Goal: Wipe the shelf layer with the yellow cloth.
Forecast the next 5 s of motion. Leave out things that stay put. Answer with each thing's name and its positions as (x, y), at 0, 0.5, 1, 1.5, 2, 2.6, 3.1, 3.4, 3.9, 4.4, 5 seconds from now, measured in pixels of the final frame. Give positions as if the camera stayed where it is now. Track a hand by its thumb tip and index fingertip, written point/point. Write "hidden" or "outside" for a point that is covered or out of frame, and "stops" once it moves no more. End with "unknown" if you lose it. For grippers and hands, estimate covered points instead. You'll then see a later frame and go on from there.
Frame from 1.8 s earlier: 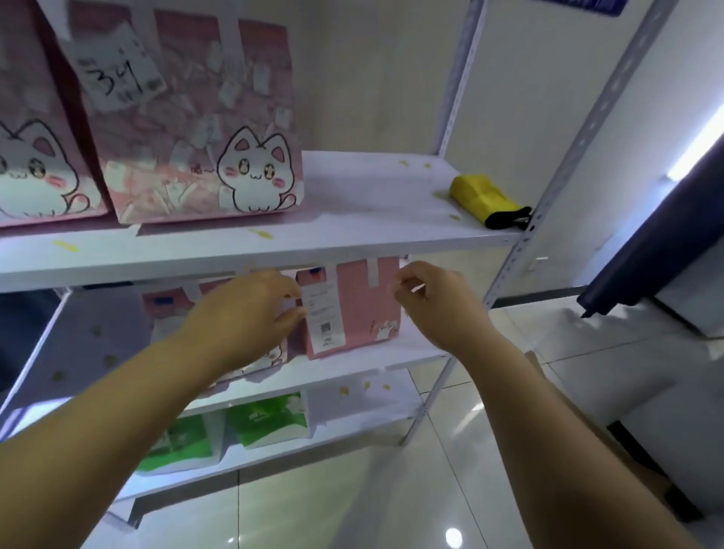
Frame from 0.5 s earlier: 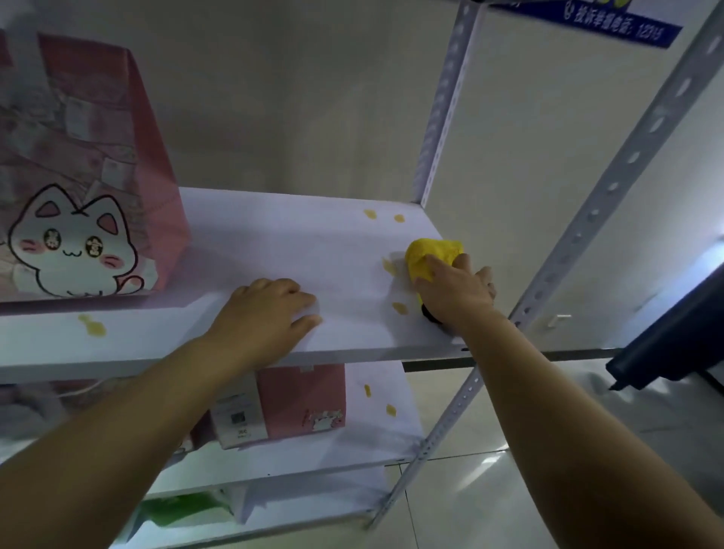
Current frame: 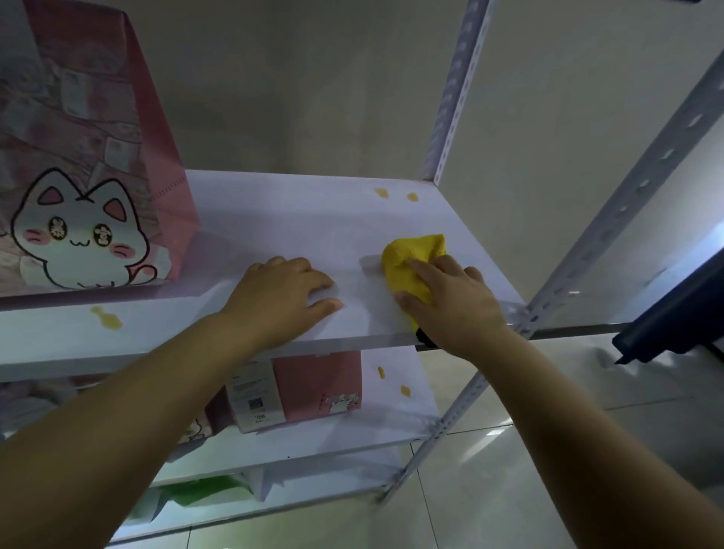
yellow cloth with black trim: (412, 269) (397, 232) (401, 233) (430, 249) (429, 193) (406, 180) (401, 184) (380, 196) (402, 239) (352, 264) (365, 280)
left hand: (340, 296)/(333, 280) (332, 298)/(329, 274) (335, 296)/(329, 273) (340, 284)/(329, 263) (340, 232)/(325, 220) (340, 229)/(327, 218) (338, 231)/(325, 220) (340, 231)/(322, 227) (312, 273)/(291, 278) (249, 310)/(254, 298) outside
right hand: (402, 287)/(409, 254) (387, 250)/(388, 222) (388, 249)/(394, 223) (428, 260)/(433, 233) (422, 204)/(429, 188) (408, 188)/(410, 179) (404, 198)/(396, 182) (378, 217)/(370, 195) (399, 259)/(395, 233) (339, 268)/(339, 249) (106, 212)/(163, 190)

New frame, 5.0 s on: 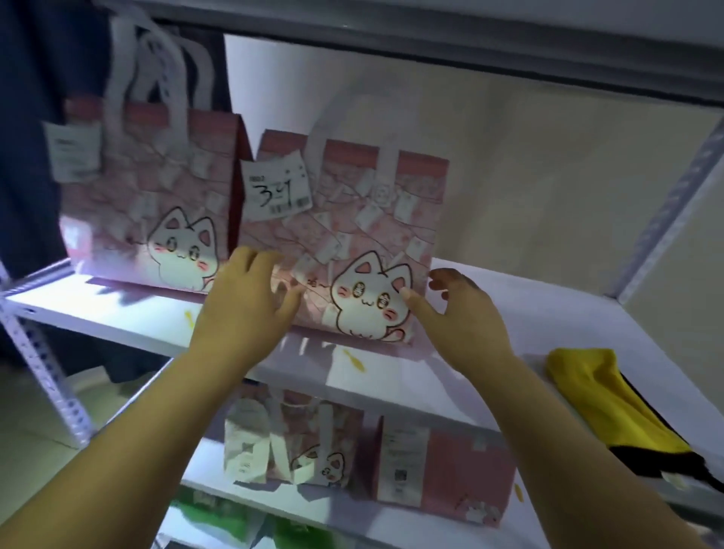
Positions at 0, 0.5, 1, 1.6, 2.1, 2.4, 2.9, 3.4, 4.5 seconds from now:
yellow cloth with black trim: (617, 408) (617, 408) (617, 408) (617, 408) (601, 394) (544, 399) (390, 358) (377, 360) (364, 376)
pink cat bag with handwritten label: (343, 238) (368, 236) (482, 243) (490, 239) stops
left hand: (297, 288)/(277, 256) (296, 275)/(269, 270) (408, 271)/(389, 258) (429, 285)/(406, 265) (472, 344)/(456, 329) (400, 347)/(384, 333) (291, 360)/(284, 349) (285, 361)/(286, 334) (180, 294)/(181, 283)
right hand: (403, 287)/(425, 274) (436, 269)/(439, 274) (553, 288)/(547, 283) (590, 315)/(606, 305) (577, 387)/(585, 365) (537, 390)/(535, 375) (388, 354)/(395, 333) (380, 362)/(385, 337) (252, 293)/(263, 279)

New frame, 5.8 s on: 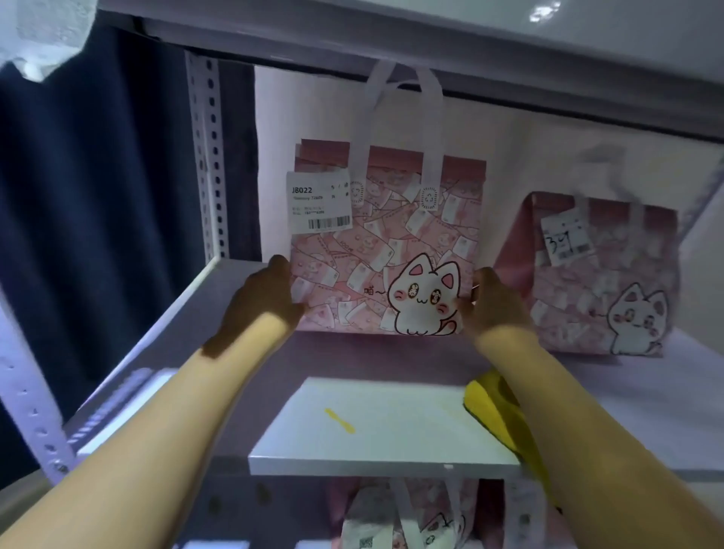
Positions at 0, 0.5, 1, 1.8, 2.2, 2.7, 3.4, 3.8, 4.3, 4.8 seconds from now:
yellow cloth with black trim: (501, 419) (501, 419) (501, 419) (352, 395) (352, 408) (319, 398) (432, 488) outside outside outside
pink cat bag with printed JB022 label: (387, 243) (401, 257) (403, 256) (403, 256) (403, 256) (403, 256) (403, 256) (403, 256) (403, 256) hidden
left hand: (312, 299)/(291, 281) (337, 306)/(316, 287) (319, 350)/(297, 319) (266, 406)/(261, 414) (249, 411)/(258, 412) (248, 412)/(252, 417) (277, 466)/(278, 456) outside outside outside
right hand: (459, 294)/(473, 285) (477, 303)/(492, 293) (497, 374)/(501, 350) (347, 397)/(356, 369) (346, 416)/(348, 378) (291, 418)/(315, 377) (408, 492)/(430, 448) outside outside outside/(248, 525)

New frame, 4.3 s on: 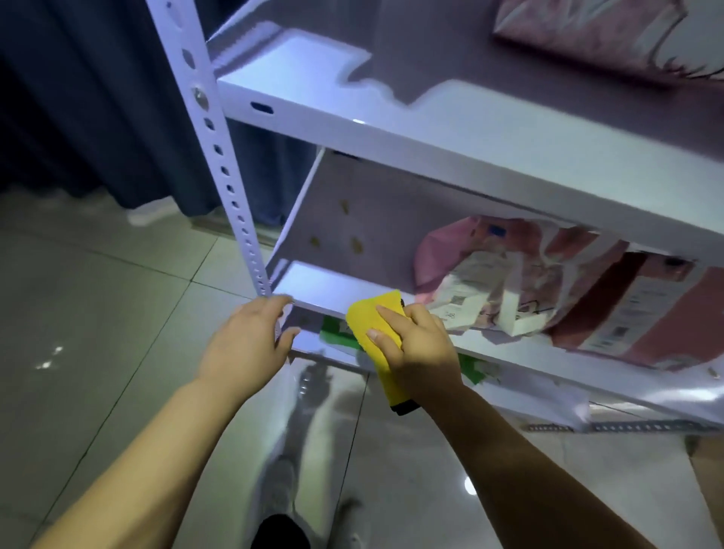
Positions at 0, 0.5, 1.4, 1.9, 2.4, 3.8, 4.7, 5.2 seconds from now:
yellow cloth with black trim: (376, 337) (350, 286) (378, 232) (321, 251) (331, 256) (339, 213) (330, 249) (324, 251)
left hand: (295, 326)/(290, 295) (275, 289)/(240, 241) (266, 279)/(248, 249) (269, 278)/(251, 250) (269, 281)/(254, 252) stops
right hand: (372, 327)/(376, 304) (340, 280)/(349, 259) (370, 245)/(381, 241) (312, 274)/(304, 255) (323, 285)/(313, 266) (335, 239)/(322, 220) (319, 277)/(308, 256) (319, 283)/(316, 260)

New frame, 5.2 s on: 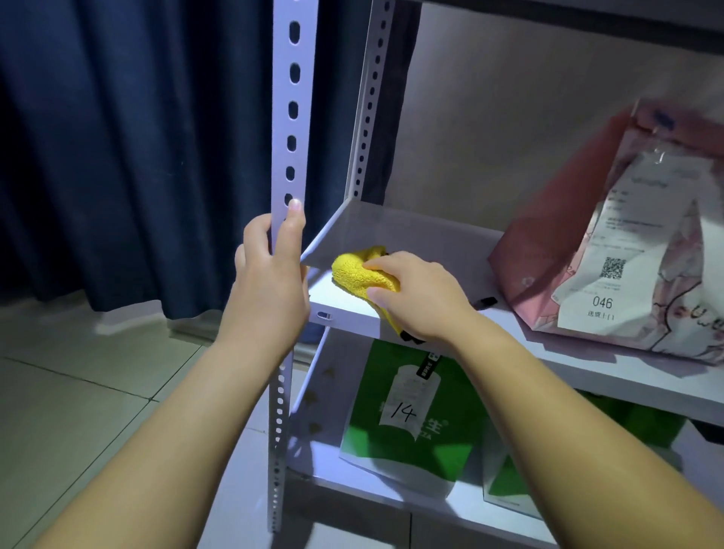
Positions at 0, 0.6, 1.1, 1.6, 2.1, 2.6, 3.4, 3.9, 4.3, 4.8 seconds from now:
yellow cloth with black trim: (363, 278) (366, 291) (620, 223) hidden hidden outside outside outside outside outside
pink cat bag with long 046 receipt: (628, 238) (628, 238) (628, 238) (628, 238) (628, 238) (628, 238) (628, 238) (628, 238) (620, 252) (539, 234)
left hand: (299, 270)/(294, 198) (314, 292)/(304, 227) (555, 210)/(473, 177) unknown
right hand: (372, 282)/(365, 256) (382, 307)/(366, 283) (668, 235)/(591, 202) unknown

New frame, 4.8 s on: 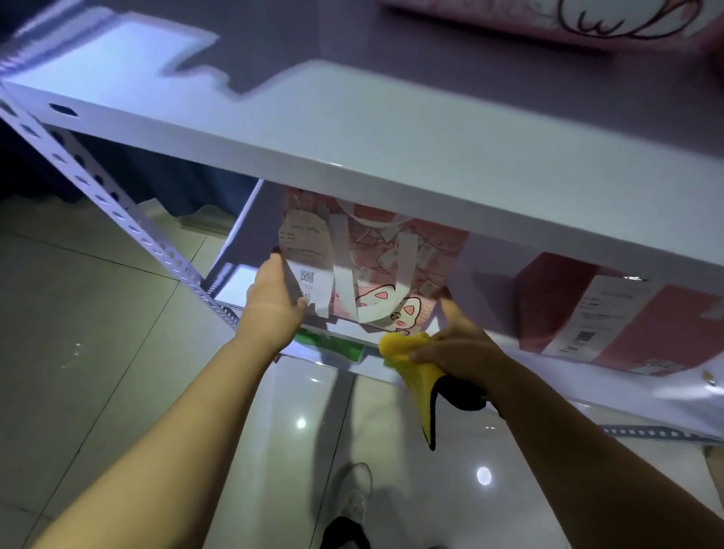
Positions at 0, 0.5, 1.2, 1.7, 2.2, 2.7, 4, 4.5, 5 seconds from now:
yellow cloth with black trim: (416, 371) (448, 384) (668, 458) (691, 424) (668, 431) (600, 432) (709, 403) (696, 342) (674, 361)
plain pink bag with small cat and receipt: (622, 320) (622, 320) (622, 320) (629, 332) (610, 328) (555, 317) (608, 329) stops
left hand: (305, 298)/(288, 265) (321, 321)/(291, 291) (555, 379)/(525, 337) (577, 365)/(542, 313) (544, 363)/(522, 323) (492, 366)/(455, 308) (648, 412)/(640, 386) (651, 396)/(645, 377) (650, 390)/(643, 370)
right hand: (410, 357)/(424, 304) (440, 372)/(459, 318) (673, 452)/(705, 392) (691, 412)/outside (667, 425)/(679, 357) (597, 423)/(624, 352) (700, 417)/(714, 387) (692, 361)/(699, 329) (683, 377)/(676, 347)

